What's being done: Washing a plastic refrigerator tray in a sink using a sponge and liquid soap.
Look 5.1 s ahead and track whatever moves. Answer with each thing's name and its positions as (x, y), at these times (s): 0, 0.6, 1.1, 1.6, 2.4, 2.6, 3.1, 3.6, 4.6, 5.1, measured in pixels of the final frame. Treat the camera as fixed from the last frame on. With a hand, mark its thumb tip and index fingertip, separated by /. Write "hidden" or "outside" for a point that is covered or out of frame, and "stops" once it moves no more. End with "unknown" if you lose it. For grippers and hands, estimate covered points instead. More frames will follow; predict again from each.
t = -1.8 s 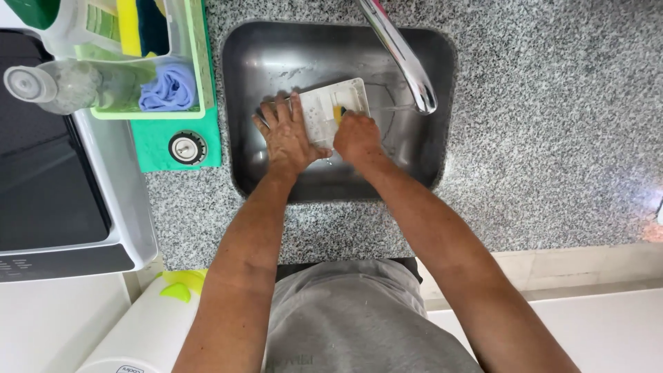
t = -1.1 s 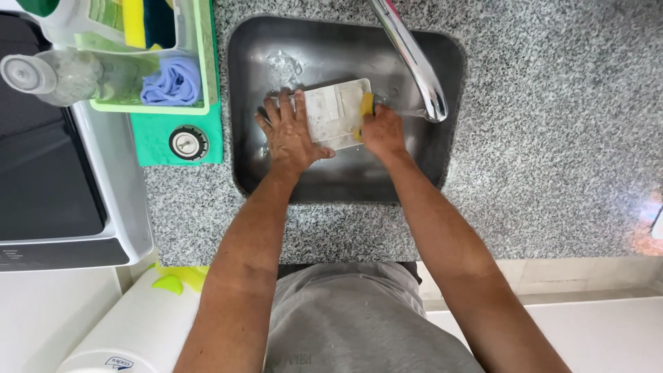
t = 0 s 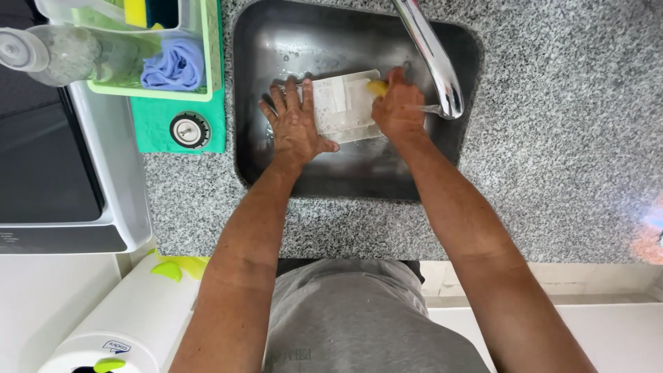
white plastic refrigerator tray: (331, 109) (330, 109) (333, 115) (332, 110) (336, 109) (335, 111) (332, 106) (320, 97) (336, 111) (340, 107)
yellow and green sponge: (380, 88) (378, 91) (377, 93) (380, 102) (382, 99) (380, 123) (367, 111) (336, 86) (313, 127) (313, 120)
left hand: (340, 148)/(305, 79) (341, 148)/(307, 80) (339, 152)/(312, 85) (342, 150)/(307, 81) (340, 149)/(308, 83) (341, 149)/(308, 83) (340, 141)/(298, 81) (312, 135)/(256, 103) (302, 138)/(274, 107) (303, 133)/(284, 102)
right hand: (381, 99)/(388, 86) (371, 76)/(377, 78) (379, 98)/(375, 82) (385, 114)/(377, 108) (380, 112)/(379, 101) (382, 135)/(379, 125) (366, 125)/(369, 97) (326, 106)/(327, 88) (316, 130)/(312, 127) (321, 130)/(316, 127)

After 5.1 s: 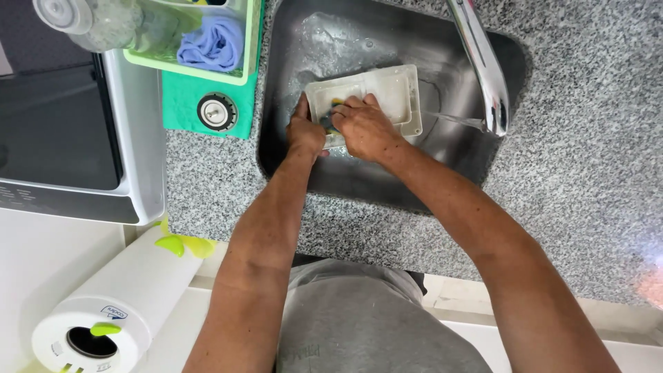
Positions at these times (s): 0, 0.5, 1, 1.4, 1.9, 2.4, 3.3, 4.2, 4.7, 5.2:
white plastic refrigerator tray: (364, 107) (366, 109) (370, 109) (370, 109) (372, 110) (371, 112) (372, 113) stops
yellow and green sponge: (334, 117) (334, 117) (330, 109) (333, 111) (338, 113) (357, 124) (335, 115) (363, 125) (372, 116) (358, 98)
left hand: (322, 129)/(307, 95) (321, 127)/(310, 92) (325, 128)/(319, 96) (324, 129)/(316, 94) (329, 123)/(316, 91) (324, 119)/(321, 99) (326, 128)/(329, 105) (324, 121)/(328, 105) (322, 119)/(328, 105) (345, 126)/(327, 107)
right hand: (341, 128)/(336, 124) (339, 124)/(338, 122) (332, 115)/(331, 108) (339, 113)/(338, 112) (347, 116)/(337, 118) (365, 139)/(365, 130) (344, 125)/(333, 122) (371, 130)/(365, 133) (382, 124)/(379, 113) (362, 109)/(366, 94)

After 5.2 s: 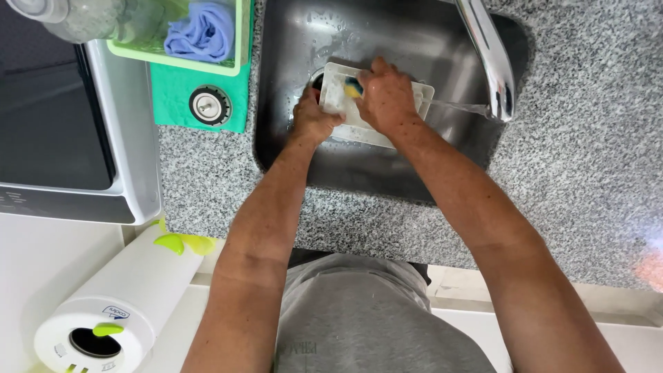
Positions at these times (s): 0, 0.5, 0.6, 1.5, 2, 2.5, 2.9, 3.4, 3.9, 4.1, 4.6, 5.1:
white plastic refrigerator tray: (375, 106) (374, 105) (375, 105) (375, 106) (375, 104) (362, 117) (368, 121) (369, 123) (360, 119) (349, 109) (359, 126) (403, 125)
yellow and green sponge: (355, 88) (357, 71) (357, 72) (341, 71) (340, 73) (332, 79) (381, 90) (438, 96) (419, 104) (413, 104) (427, 103) hidden
left hand: (343, 118)/(324, 99) (342, 116)/(323, 98) (342, 116)/(323, 99) (342, 117)/(323, 97) (340, 117)/(324, 99) (309, 110)/(313, 81) (331, 105)/(332, 94) (339, 116)/(327, 133) (340, 97)/(319, 110) (332, 87)/(307, 96) (339, 90)/(327, 107) (385, 90)/(369, 108)
right hand: (360, 100)/(364, 84) (371, 82)/(375, 70) (362, 85)/(370, 71) (346, 82)/(348, 68) (364, 82)/(353, 71) (356, 92)/(348, 75) (393, 105)/(399, 90) (431, 115)/(454, 102) (404, 121)/(415, 107) (394, 121)/(404, 110) (396, 113)/(397, 112) (430, 93)/(426, 90)

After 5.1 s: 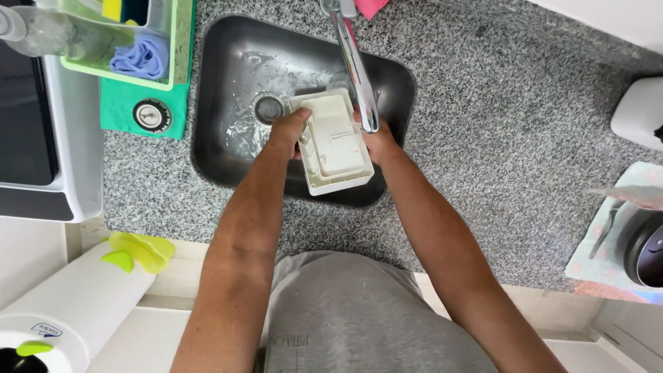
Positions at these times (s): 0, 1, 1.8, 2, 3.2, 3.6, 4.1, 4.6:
white plastic refrigerator tray: (330, 141) (325, 146) (320, 147) (318, 147) (320, 148) (313, 145) (306, 142) (314, 142)
left hand: (312, 110)/(303, 126) (308, 115)/(301, 128) (300, 132)/(299, 128) (299, 131)/(299, 128) (300, 136)/(296, 129) (290, 135)/(290, 130) (284, 130)/(286, 122) (301, 126)/(307, 114)
right hand: (349, 114)/(349, 113) (339, 113)/(355, 113) (346, 139)/(346, 105) (344, 134)/(340, 108) (345, 137)/(344, 98) (345, 142)/(344, 102) (342, 133)/(333, 108) (335, 118)/(336, 98)

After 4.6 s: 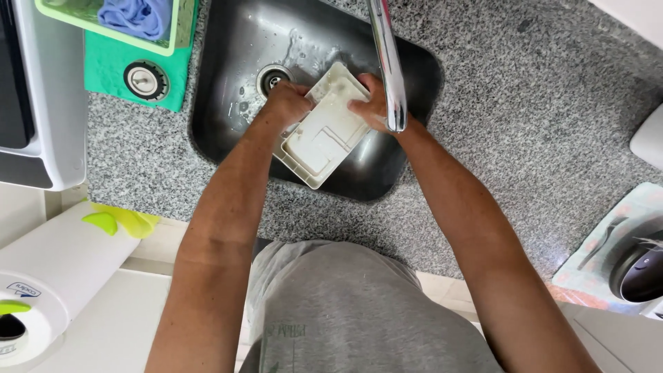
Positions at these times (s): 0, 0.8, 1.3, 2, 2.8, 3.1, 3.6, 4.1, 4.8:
white plastic refrigerator tray: (324, 125) (334, 134) (330, 113) (314, 108) (314, 103) (316, 103) (318, 101) (312, 102) (283, 86)
left hand: (313, 108)/(321, 95) (328, 111)/(331, 104) (292, 101)/(257, 84) (325, 125)/(309, 118) (324, 127)/(306, 119) (324, 128)/(309, 122) (325, 127)/(312, 118) (320, 123)/(304, 119) (299, 117)/(289, 103)
right hand: (349, 102)/(352, 79) (355, 99)/(365, 77) (365, 102)/(375, 89) (349, 118)/(367, 112) (349, 125)/(349, 108) (352, 123)/(355, 113) (352, 119)/(354, 107) (358, 108)/(358, 98) (353, 114)/(355, 103)

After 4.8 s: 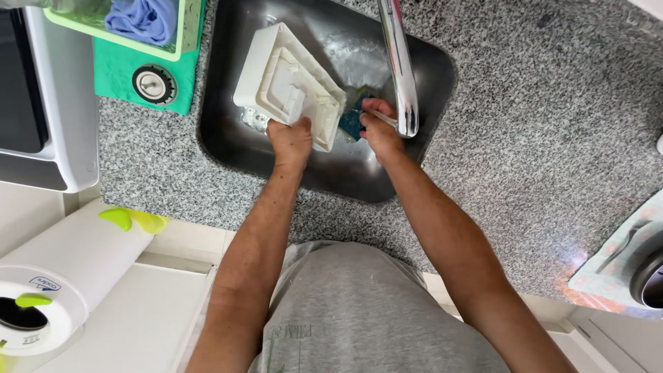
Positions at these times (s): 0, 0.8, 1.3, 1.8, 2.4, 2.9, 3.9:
yellow and green sponge: (353, 122) (351, 124) (346, 128) (331, 120) (337, 125) (332, 129) (325, 124)
right hand: (362, 115)/(364, 104) (344, 138)/(358, 122) (345, 138)/(347, 119) (328, 138)/(326, 121) (320, 137)/(333, 115) (325, 125)/(326, 129) (329, 140)/(337, 119)

